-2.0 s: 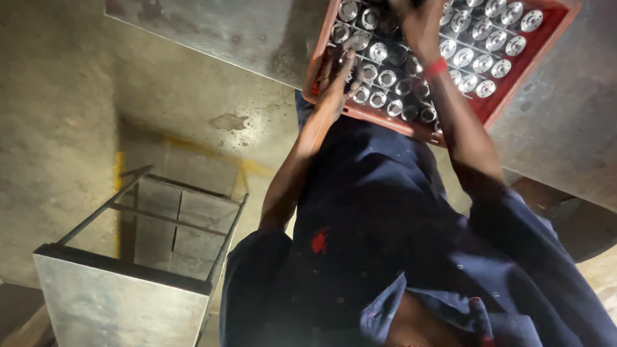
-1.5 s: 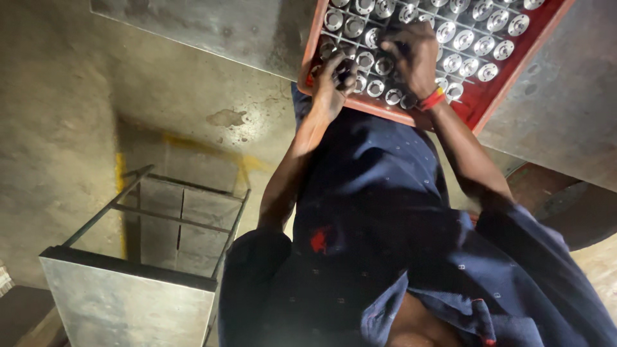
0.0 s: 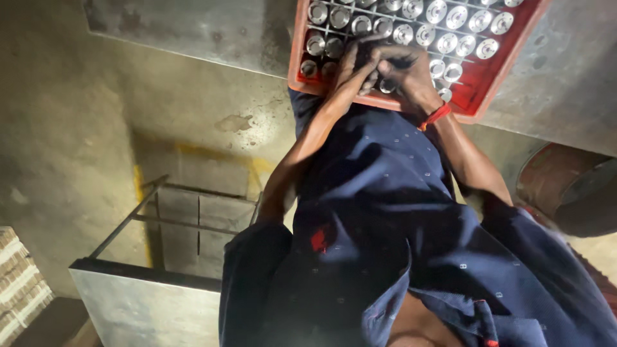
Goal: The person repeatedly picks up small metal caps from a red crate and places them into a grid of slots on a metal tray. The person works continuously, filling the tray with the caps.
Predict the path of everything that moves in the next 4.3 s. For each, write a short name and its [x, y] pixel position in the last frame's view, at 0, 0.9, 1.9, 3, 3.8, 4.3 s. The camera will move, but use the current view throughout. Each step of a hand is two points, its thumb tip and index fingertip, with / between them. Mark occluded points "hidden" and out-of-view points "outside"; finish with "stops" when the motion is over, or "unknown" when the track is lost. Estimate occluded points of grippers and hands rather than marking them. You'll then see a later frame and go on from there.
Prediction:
handful of small dark metal caps: [364, 66] [361, 69] [377, 71] [387, 82] hidden hidden
left hand: [370, 52]/[368, 44] [354, 40]/[368, 53] [383, 49]/[394, 39] [392, 67]/[401, 56] [343, 64]/[388, 57] [325, 61]/[363, 61]
right hand: [382, 57]/[384, 47] [400, 35]/[412, 28] [416, 45]/[417, 41] [422, 68]/[426, 61] [408, 91]/[414, 77] [461, 76]/[467, 72]

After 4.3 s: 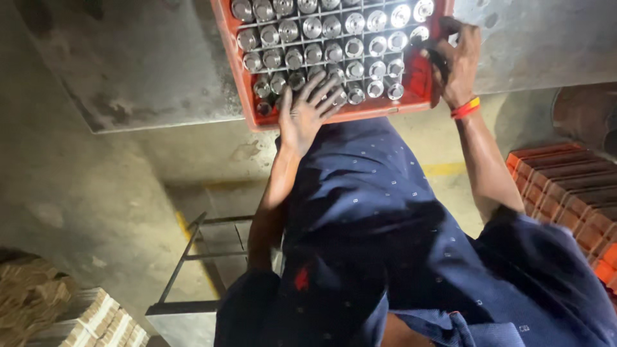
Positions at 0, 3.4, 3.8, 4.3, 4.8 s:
handful of small dark metal caps: hidden hidden [318, 83] [293, 81] [291, 87]
left hand: [287, 88]/[324, 73] [291, 55]/[307, 41] [310, 58]/[327, 52] [276, 67]/[291, 63] [274, 67]/[293, 74]
right hand: [425, 53]/[431, 46] outside [305, 67]/[310, 61] [336, 11]/outside [319, 2]/outside

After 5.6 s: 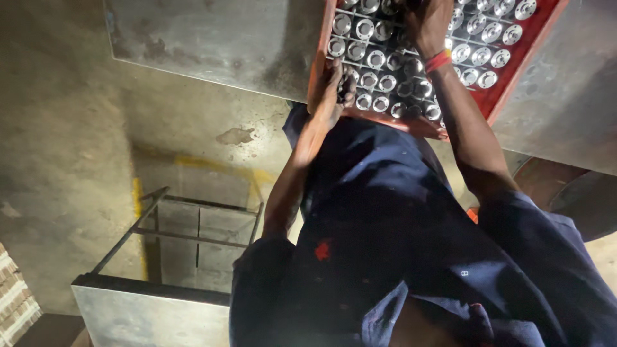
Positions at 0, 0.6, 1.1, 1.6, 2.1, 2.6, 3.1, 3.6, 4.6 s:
handful of small dark metal caps: [343, 87] [342, 88] [352, 81] [345, 90] [353, 91] [355, 93] [378, 99] [360, 95] [373, 94]
left hand: [339, 62]/[347, 73] [344, 69]/[350, 73] [357, 69]/[358, 53] [340, 71]/[354, 77] [359, 73]/[369, 66] [353, 73]/[362, 78] [381, 84]/[384, 64] [365, 75]/[377, 75] [380, 76]/[389, 70]

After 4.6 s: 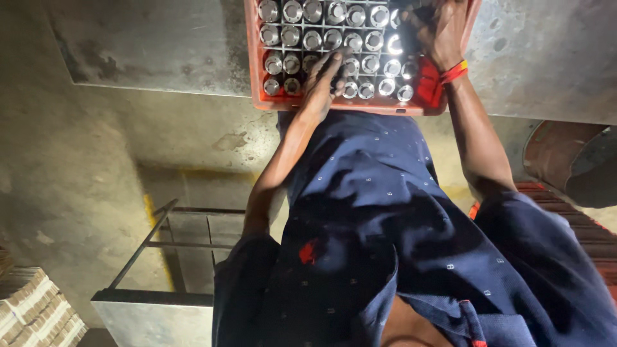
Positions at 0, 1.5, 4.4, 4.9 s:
handful of small dark metal caps: [337, 77] [358, 81] hidden hidden
left hand: [340, 57]/[350, 49] [352, 57]/[372, 55] [245, 68]/[292, 31] [225, 94]/[264, 52]
right hand: [406, 13]/[427, 7] [411, 52]/[419, 48] unknown

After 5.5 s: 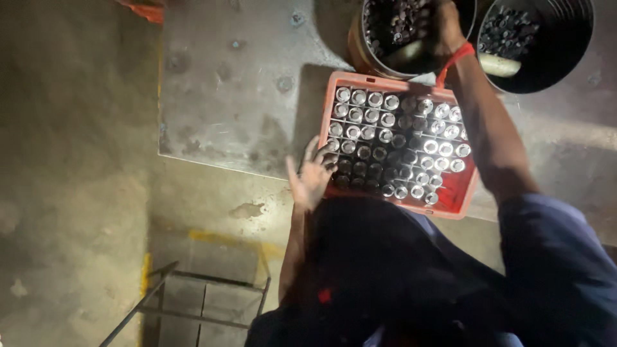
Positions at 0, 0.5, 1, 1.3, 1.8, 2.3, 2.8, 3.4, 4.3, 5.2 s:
handful of small dark metal caps: [424, 23] [366, 172] [355, 175] [359, 172] [349, 172] [360, 175] [361, 177] [359, 171] hidden hidden
left hand: [287, 155]/[319, 137] [358, 148]/[376, 148] [357, 158]/[369, 159] [364, 162]/[368, 147] [347, 157]/[359, 157] [360, 157]/[366, 165] [363, 165]/[366, 161] [367, 159]/[375, 154] [331, 151]/[362, 141] [319, 162]/[351, 145]
right hand: outside [365, 162]/[367, 159] [400, 112]/[408, 110] [400, 122]/[401, 123] [403, 106]/[409, 102] [396, 133]/[395, 127] [424, 133]/[429, 129] [414, 123]/[416, 121] [422, 111]/[425, 110] unknown

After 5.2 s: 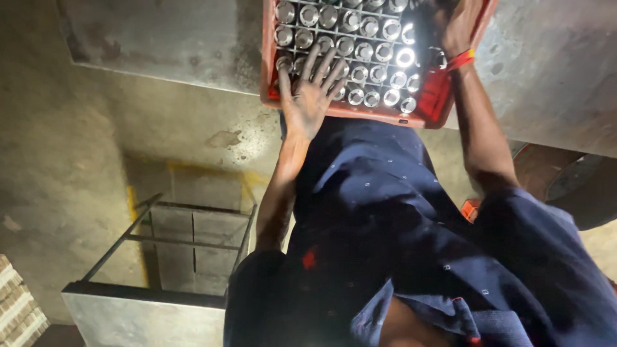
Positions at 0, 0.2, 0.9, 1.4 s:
left hand: [279, 68]/[319, 44] [264, 84]/[301, 53] [265, 73]/[261, 66] [299, 54]/[299, 40]

